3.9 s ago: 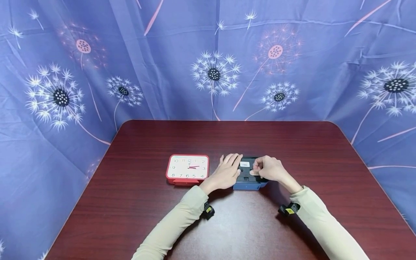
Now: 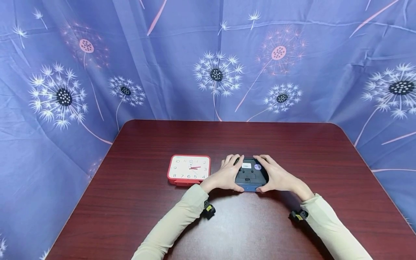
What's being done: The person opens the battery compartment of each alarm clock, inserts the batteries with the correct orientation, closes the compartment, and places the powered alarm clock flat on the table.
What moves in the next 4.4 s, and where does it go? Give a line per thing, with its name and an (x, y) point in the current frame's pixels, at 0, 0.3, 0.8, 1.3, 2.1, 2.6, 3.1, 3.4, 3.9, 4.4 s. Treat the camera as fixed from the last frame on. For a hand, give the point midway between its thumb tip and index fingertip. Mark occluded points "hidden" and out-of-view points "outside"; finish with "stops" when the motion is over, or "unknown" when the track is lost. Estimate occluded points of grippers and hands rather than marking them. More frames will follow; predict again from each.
blue alarm clock: (250, 174) (250, 173) (250, 172) (250, 171) (251, 169) (250, 168) (251, 168) (251, 166) stops
black battery cover: (248, 178) (248, 177) (248, 175) (247, 174) (247, 172) (246, 172) (246, 171) (246, 170) (247, 166) (249, 167)
right hand: (257, 173) (257, 172) (257, 171) (261, 167) (262, 166) (262, 165) (263, 164) (265, 163) (260, 168) (255, 174)

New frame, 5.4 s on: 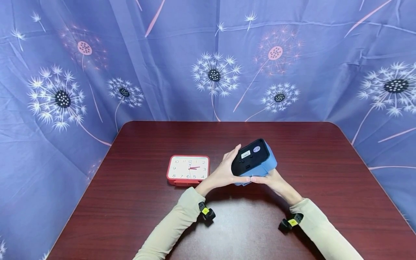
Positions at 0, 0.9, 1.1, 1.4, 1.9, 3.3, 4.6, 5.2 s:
left hand: (247, 161) (247, 159) (247, 158) (247, 155) (247, 150) (250, 161) (245, 165) (244, 165)
right hand: (253, 167) (256, 161) (257, 161) (257, 161) (254, 161) (251, 167) (263, 165) (261, 167)

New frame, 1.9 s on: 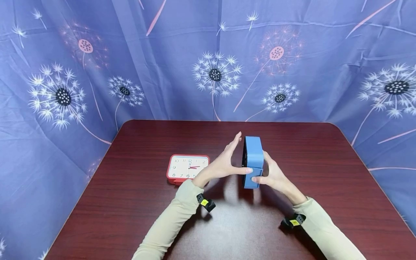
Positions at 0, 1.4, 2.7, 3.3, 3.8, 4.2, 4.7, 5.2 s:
blue alarm clock: (253, 162) (250, 166) (250, 165) (251, 165) (253, 167) (252, 169) stops
left hand: (247, 150) (251, 161) (245, 165) (245, 165) (246, 164) (246, 167) (245, 170) (243, 171)
right hand: (254, 161) (251, 167) (263, 165) (261, 167) (264, 167) (263, 168) stops

